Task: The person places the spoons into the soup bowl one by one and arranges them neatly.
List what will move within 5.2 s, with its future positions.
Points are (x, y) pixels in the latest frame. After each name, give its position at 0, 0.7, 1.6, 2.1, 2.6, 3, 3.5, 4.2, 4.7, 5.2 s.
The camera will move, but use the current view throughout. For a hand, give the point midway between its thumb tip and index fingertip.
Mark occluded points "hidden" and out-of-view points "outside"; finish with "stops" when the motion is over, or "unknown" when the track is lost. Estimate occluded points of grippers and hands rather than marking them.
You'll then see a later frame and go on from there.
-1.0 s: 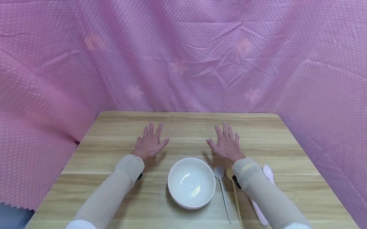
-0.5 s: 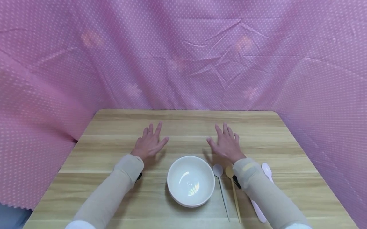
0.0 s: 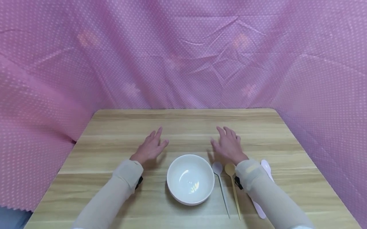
left hand: (162, 133) (165, 140) (170, 152) (168, 157) (170, 160) (170, 163) (171, 166) stops
right hand: (212, 133) (216, 148) (220, 177) (220, 188) (222, 192) stops

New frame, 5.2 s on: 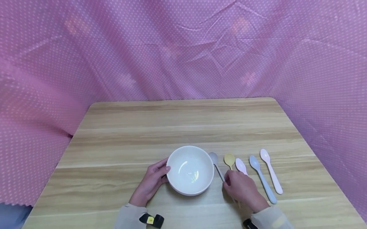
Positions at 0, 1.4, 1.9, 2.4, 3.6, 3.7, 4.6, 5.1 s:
gray long-handled spoon: (221, 176) (222, 169) (222, 166) (222, 165) (222, 161) stops
right hand: (222, 182) (224, 172) (225, 168) (225, 167) (226, 165) (226, 165) (227, 162) (228, 161)

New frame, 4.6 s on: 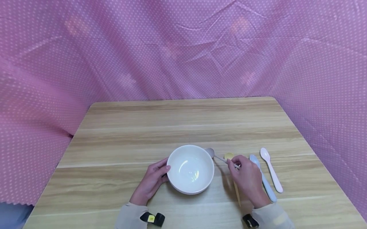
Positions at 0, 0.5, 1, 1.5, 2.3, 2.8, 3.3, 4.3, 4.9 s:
gray long-handled spoon: (224, 160) (225, 160) (226, 160) (227, 159) (231, 157) (234, 155) (238, 152) (238, 152) (234, 151)
right hand: (227, 162) (228, 160) (229, 160) (230, 158) (235, 153) (240, 150) (244, 148) (244, 146) (240, 146)

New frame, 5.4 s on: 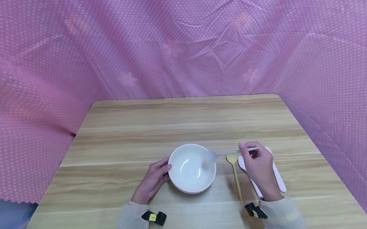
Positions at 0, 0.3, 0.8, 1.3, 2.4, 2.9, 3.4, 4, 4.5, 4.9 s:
gray long-handled spoon: (231, 152) (228, 155) (224, 157) (219, 160) (210, 163) (206, 164) (205, 166) (203, 167) stops
right hand: (238, 146) (236, 148) (231, 150) (225, 152) (216, 154) (213, 155) (212, 156) (211, 158) (212, 159) (216, 162)

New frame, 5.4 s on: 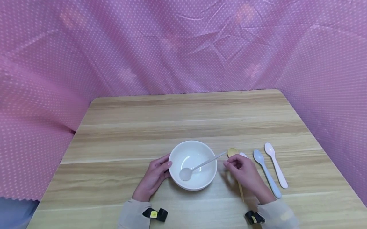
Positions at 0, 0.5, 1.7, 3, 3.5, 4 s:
right hand: (223, 163) (227, 167) (238, 176) (236, 181) stops

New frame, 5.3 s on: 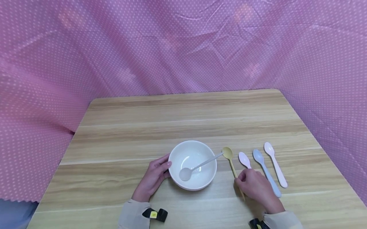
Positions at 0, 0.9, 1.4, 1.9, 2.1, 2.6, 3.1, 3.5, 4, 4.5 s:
yellow long-handled spoon: (234, 171) (235, 166) (236, 163) (237, 162) (237, 161) (237, 160) stops
right hand: (235, 182) (237, 174) (238, 171) (240, 168) (240, 167) (241, 163) (242, 162) stops

